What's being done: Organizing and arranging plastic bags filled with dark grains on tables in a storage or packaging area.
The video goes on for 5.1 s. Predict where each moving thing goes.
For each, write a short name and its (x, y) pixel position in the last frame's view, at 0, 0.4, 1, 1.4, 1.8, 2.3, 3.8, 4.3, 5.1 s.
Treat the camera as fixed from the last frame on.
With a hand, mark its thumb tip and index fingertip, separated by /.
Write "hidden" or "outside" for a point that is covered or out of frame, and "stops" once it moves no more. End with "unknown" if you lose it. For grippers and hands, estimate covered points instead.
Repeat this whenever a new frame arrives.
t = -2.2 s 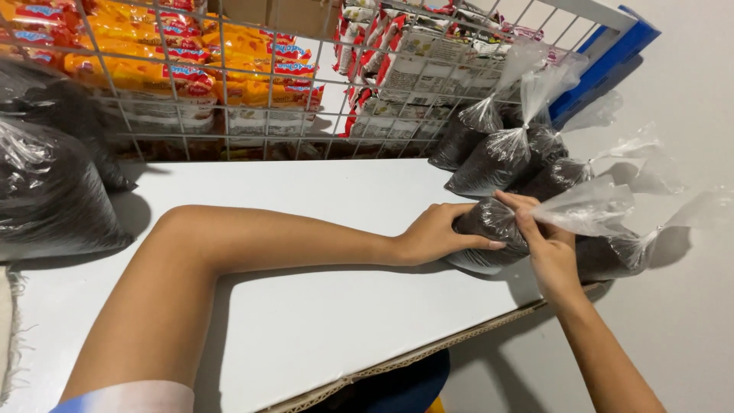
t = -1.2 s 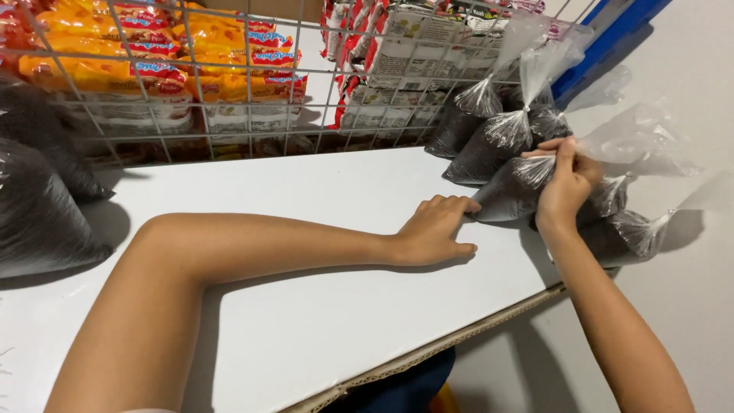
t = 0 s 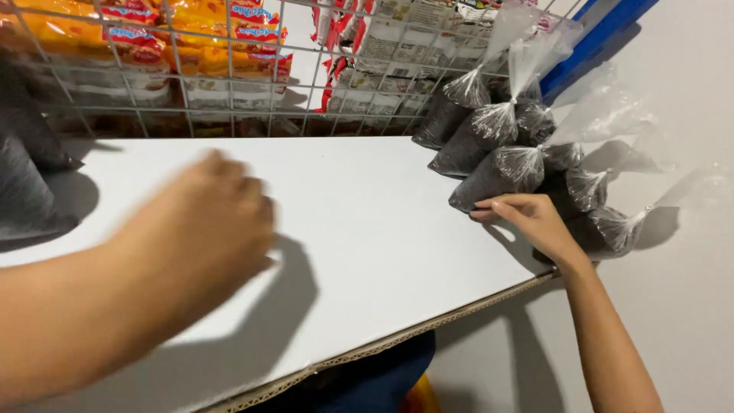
knotted plastic bag of dark grains: (23, 193) (23, 193) outside (43, 203) (246, 237) (324, 181) (409, 178) (413, 192) (415, 195)
knotted plastic bag of dark grains: (23, 120) (23, 120) (8, 96) (101, 129) (174, 155) (276, 115) (240, 113) stops
left hand: (271, 268)/(244, 238) outside outside outside (277, 108)/(303, 71) (380, 63)/(371, 12) (402, 227)/(389, 169) (409, 209)/(406, 178) (392, 240)/(390, 180)
right hand: (493, 205)/(479, 207) (494, 209)/(480, 219) (453, 253)/(442, 259) (437, 279)/(428, 278) (373, 218)/(361, 195) (344, 151)/(351, 114) (405, 203)/(433, 132) (414, 227)/(427, 179) (415, 204)/(428, 177)

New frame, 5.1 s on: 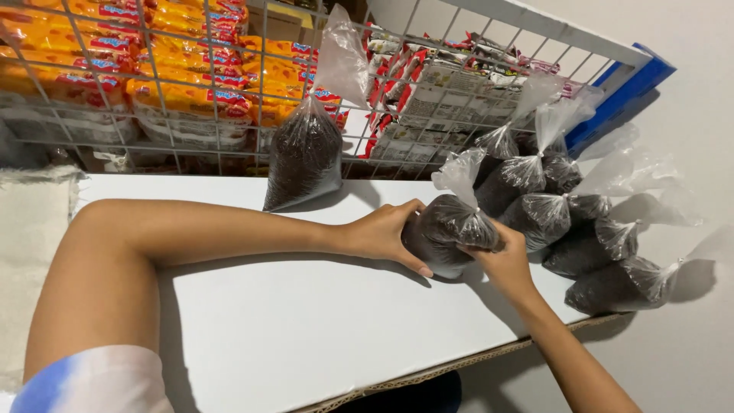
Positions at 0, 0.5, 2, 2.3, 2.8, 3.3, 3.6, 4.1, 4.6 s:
left hand: (430, 275)/(428, 220) (439, 273)/(430, 233) (438, 268)/(429, 230) (441, 267)/(433, 231) (443, 264)/(439, 221) (457, 257)/(448, 205) (457, 245)/(454, 216) (458, 242)/(455, 217) (447, 275)/(439, 230)
right hand: (449, 243)/(461, 219) (445, 246)/(461, 223) (440, 267)/(454, 232) (446, 264)/(457, 231) (446, 251)/(462, 220) (461, 238)/(466, 226) (464, 242)/(469, 220) (460, 237)/(471, 227) (448, 261)/(463, 228)

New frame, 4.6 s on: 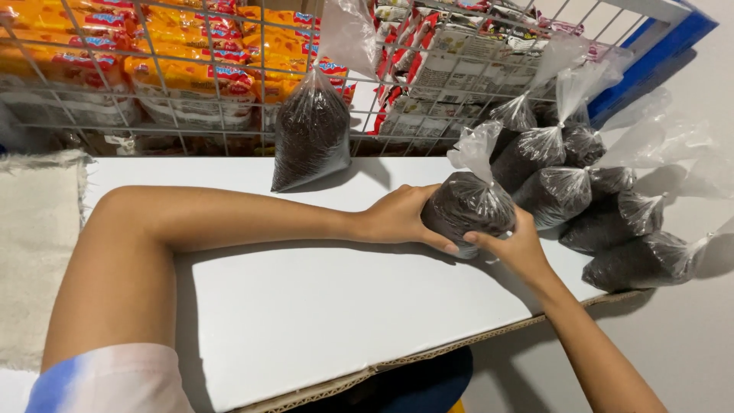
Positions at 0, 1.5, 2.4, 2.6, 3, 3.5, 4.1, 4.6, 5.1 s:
left hand: (461, 254)/(452, 207) (460, 243)/(448, 201) (451, 255)/(444, 211) (457, 261)/(451, 212) (456, 252)/(450, 213) (466, 251)/(460, 198) (467, 244)/(460, 194) (464, 243)/(457, 203) (472, 229)/(472, 187)
right hand: (462, 239)/(478, 205) (452, 257)/(465, 215) (457, 259)/(471, 214) (459, 264)/(471, 217) (531, 222)/(507, 156) (495, 179)/(502, 177) (503, 143)/(503, 157) (499, 134)/(493, 151) (497, 139)/(489, 152)

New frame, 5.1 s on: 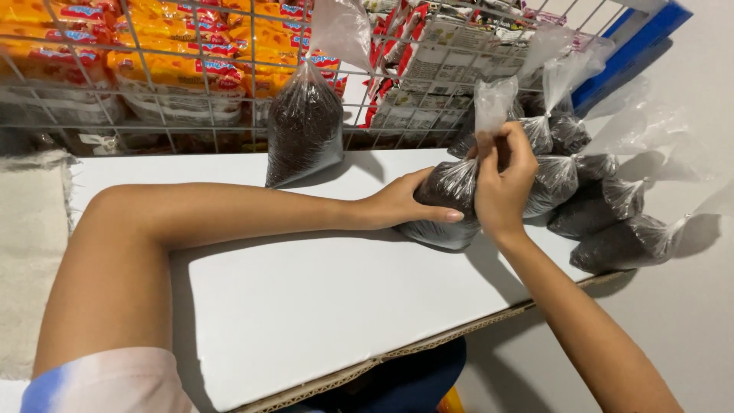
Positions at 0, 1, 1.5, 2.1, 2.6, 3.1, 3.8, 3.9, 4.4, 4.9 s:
knotted plastic bag of dark grains: (445, 204) (560, 241) (576, 234) (571, 228) (581, 225) (586, 214) (567, 230) (560, 231) (601, 238) (601, 238)
knotted plastic bag of dark grains: (305, 128) (305, 128) (305, 128) (305, 128) (305, 128) (305, 128) (305, 128) (305, 128) (300, 133) (348, 176)
left hand: (466, 219)/(463, 178) (545, 274)/(535, 196) (490, 289)/(515, 255) (456, 238)/(452, 236) (548, 269)/(564, 266) (543, 249)/(576, 255) (495, 261)/(530, 271) (453, 241)/(468, 238) (311, 69)/(279, 56) (394, 141)/(377, 139)
right hand: (488, 129)/(480, 143) (582, 179)/(578, 178) (651, 176)/(641, 196) (640, 175)/(633, 187) (671, 180)/(671, 167) (665, 190)/(632, 174) (602, 194)/(586, 177) (596, 183)/(593, 175) (551, 234)/(584, 208) (492, 252)/(498, 236)

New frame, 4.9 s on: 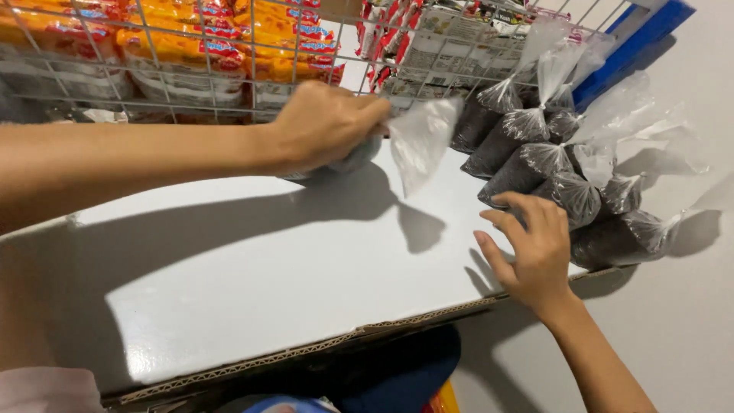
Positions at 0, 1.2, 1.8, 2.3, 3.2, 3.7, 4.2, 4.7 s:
knotted plastic bag of dark grains: (344, 155) (481, 243) (473, 244) (470, 245) (476, 237) (478, 238) (480, 239) (493, 239)
left hand: (387, 120)/(371, 117) (477, 274)/(477, 230) (473, 265)/(465, 232) (447, 277)/(447, 235) (468, 271)/(468, 225) (475, 265)/(474, 228) (478, 264)/(481, 219) (476, 280)/(470, 223)
right hand: (478, 231)/(485, 216) (498, 254)/(517, 176) (466, 282)/(500, 212) (450, 290)/(495, 224) (460, 275)/(500, 222) (466, 274)/(501, 218) (470, 286)/(503, 218) (535, 199)/(510, 197)

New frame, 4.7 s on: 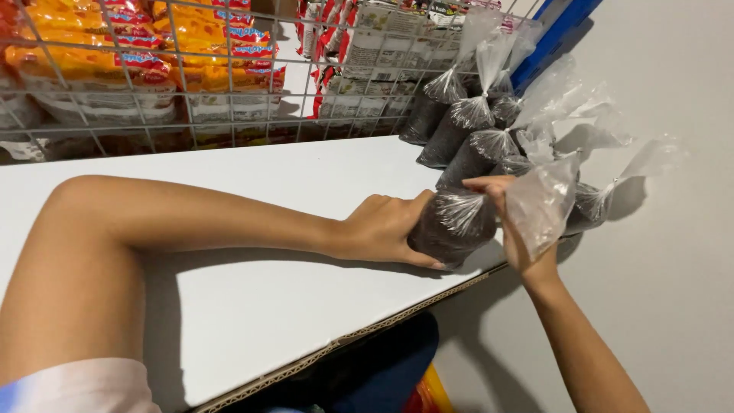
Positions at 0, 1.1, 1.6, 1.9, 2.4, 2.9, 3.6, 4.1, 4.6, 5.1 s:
knotted plastic bag of dark grains: (454, 227) (537, 222) (546, 223) (546, 220) (546, 220) (546, 220) hidden hidden hidden hidden
left hand: (443, 271)/(430, 215) (481, 242)/(490, 243) (488, 259)/(493, 254) (490, 254)/(505, 258) (486, 252)/(498, 254) (534, 254)/(519, 252) outside outside outside outside
right hand: (488, 186)/(465, 185) (612, 178)/(574, 187) (631, 218)/(636, 212) (558, 285)/(582, 277) (510, 378)/(509, 371) outside outside outside outside outside

